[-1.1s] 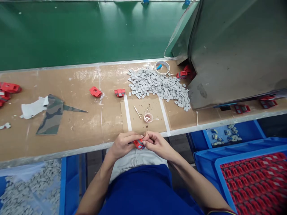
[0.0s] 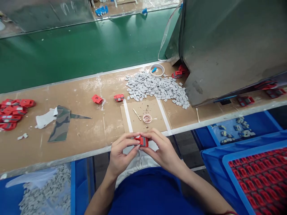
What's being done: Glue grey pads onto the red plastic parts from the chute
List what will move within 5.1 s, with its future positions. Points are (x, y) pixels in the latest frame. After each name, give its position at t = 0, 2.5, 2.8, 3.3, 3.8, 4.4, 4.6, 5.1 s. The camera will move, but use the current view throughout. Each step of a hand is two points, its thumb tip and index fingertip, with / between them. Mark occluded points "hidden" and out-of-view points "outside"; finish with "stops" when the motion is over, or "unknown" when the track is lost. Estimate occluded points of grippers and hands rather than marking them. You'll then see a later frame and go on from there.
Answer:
red plastic part: (142, 141) (243, 100) stops
red plastic part: (119, 97) (118, 129) (129, 125) (134, 131) (134, 132) (136, 132) (138, 133) (138, 134)
thin glue applicator stick: (152, 119) (152, 119) (152, 119) (152, 119) (151, 116) (154, 116) (154, 118) (143, 129)
left hand: (139, 145)/(141, 144) (116, 126)/(116, 122) (128, 123)/(127, 117) (136, 133)/(135, 127) (137, 137)/(137, 130) (140, 135)/(138, 130) stops
right hand: (140, 147)/(139, 137) (241, 107)/(237, 106) (186, 132)/(181, 133) (163, 126)/(162, 119) (154, 117)/(151, 117) (158, 113)/(158, 115) (161, 117)/(160, 118) (149, 129)/(148, 129)

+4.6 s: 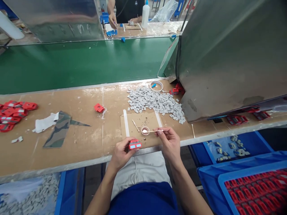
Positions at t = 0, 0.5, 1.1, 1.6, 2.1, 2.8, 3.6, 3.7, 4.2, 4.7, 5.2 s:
red plastic part: (135, 145) (135, 145) (136, 146) (136, 146) (132, 144) (133, 144) (132, 150) (134, 151) (135, 153) stops
thin glue applicator stick: (152, 131) (141, 142) (140, 142) (141, 142) (148, 131) (149, 133) stops
small grey pad: hidden hidden hidden hidden hidden (165, 111) (147, 148) (143, 150) (138, 148) hidden hidden
left hand: (138, 148)/(136, 142) (139, 149)/(138, 142) (138, 148)/(138, 142) (138, 148)/(138, 142) (136, 148)/(135, 142) (136, 147)/(135, 142) (139, 159)/(136, 148) (139, 161)/(137, 148) (140, 157)/(141, 146) (140, 156)/(141, 148) (140, 155)/(141, 148)
right hand: (158, 130)/(158, 131) (146, 142)/(145, 141) (144, 142)/(143, 142) (145, 143)/(143, 143) (150, 133)/(147, 130) (165, 112)/(164, 114) (148, 148)/(146, 148) (143, 148)/(142, 149) (138, 147)/(138, 149) (140, 147)/(142, 154) (142, 150)/(140, 156)

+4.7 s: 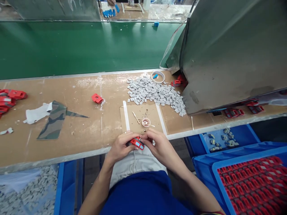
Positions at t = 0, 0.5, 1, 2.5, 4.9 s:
red plastic part: (138, 143) (137, 143) (140, 145) (143, 149) (233, 111)
left hand: (141, 147)/(141, 139) (141, 146)/(142, 140) (143, 151)/(144, 137) (138, 152)/(140, 153) (94, 122)/(94, 115)
right hand: (141, 138)/(143, 145) (142, 141)/(141, 147) (143, 142)/(144, 147) (142, 154)/(139, 145) (230, 112)/(226, 115)

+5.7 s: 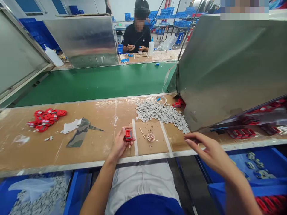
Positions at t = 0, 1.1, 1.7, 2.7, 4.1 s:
red plastic part: (129, 135) (135, 140) (141, 148) stops
thin glue applicator stick: (155, 140) (156, 134) (157, 137) (148, 146) (156, 138)
left hand: (125, 127)/(131, 128) (129, 139)/(138, 136) (145, 151)/(145, 143) (146, 152)/(146, 149) (146, 154)/(144, 149)
right hand: (186, 141)/(184, 140) (159, 134)/(158, 134) (163, 136)/(163, 137) (153, 146)/(151, 147) (167, 122)/(165, 123)

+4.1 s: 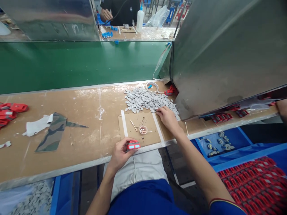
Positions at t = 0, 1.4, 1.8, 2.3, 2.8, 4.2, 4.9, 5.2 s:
red plastic part: (133, 146) (134, 149) (134, 150) (136, 150) (136, 150) (138, 155) (141, 147) (139, 148)
small grey pad: hidden (144, 145) (136, 146) hidden hidden hidden hidden hidden
left hand: (138, 149)/(135, 144) (137, 154)/(137, 141) (137, 154)/(136, 142) (138, 154)/(139, 144) (138, 153)/(139, 144) (139, 155)/(142, 150) (135, 154)/(138, 147) (135, 151)/(137, 150)
right hand: (157, 112)/(155, 113) (146, 144)/(144, 146) (137, 145)/(137, 147) (140, 146)/(141, 153) (142, 149)/(140, 152) (141, 152)/(143, 155) (138, 153)/(138, 142) (136, 152)/(135, 142)

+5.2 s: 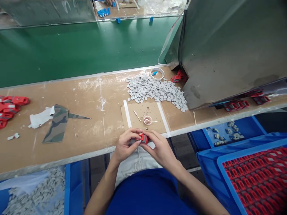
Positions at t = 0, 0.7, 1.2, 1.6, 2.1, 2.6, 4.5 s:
red plastic part: (143, 139) (143, 139) (143, 137) (144, 138) (142, 139) (142, 146) (246, 97)
left hand: (140, 142)/(142, 140) (140, 142)/(141, 141) (140, 141)/(141, 140) (140, 141)/(142, 139) (141, 142)/(144, 134) (142, 144)/(146, 139) unknown
right hand: (141, 143)/(139, 133) (142, 141)/(137, 133) (141, 141)/(139, 134) (140, 143)/(139, 134) (143, 141)/(143, 137) (146, 143)/(148, 147) (233, 96)/(258, 93)

